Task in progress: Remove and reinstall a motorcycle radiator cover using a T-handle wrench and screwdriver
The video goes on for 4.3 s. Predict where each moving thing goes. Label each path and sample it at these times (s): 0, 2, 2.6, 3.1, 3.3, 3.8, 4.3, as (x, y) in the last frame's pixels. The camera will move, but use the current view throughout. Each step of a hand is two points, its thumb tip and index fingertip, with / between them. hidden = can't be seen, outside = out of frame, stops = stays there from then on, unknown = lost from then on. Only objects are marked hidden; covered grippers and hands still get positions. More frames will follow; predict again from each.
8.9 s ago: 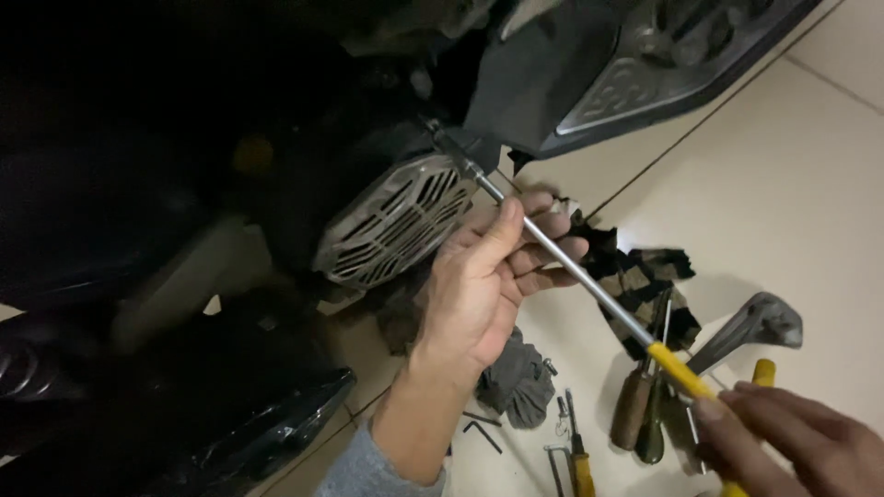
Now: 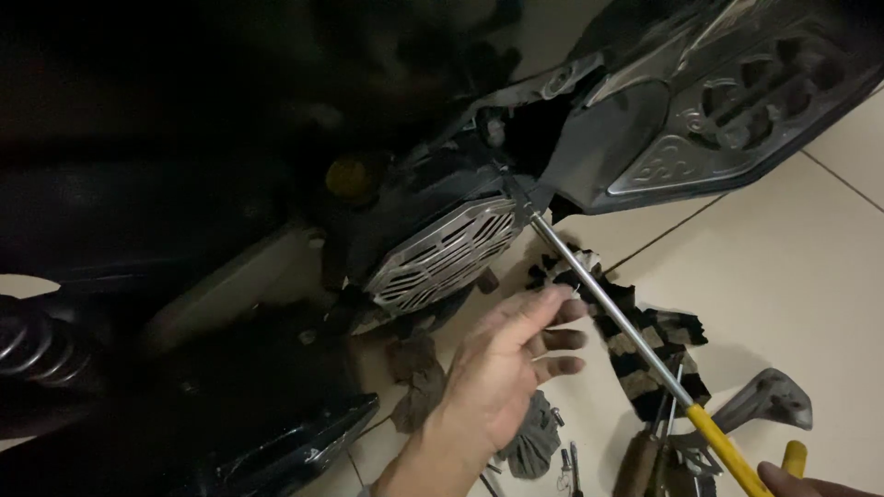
T-handle socket wrench with yellow grip: hidden hidden (595, 371) (592, 370) (588, 371) (580, 360) (593, 365)
left hand: (550, 296)/(570, 300) (599, 192)/(525, 156) (595, 230)/(495, 148) (602, 224)/(501, 157) (599, 214)/(503, 155) (586, 207)/(508, 146) (542, 246)/(549, 232)

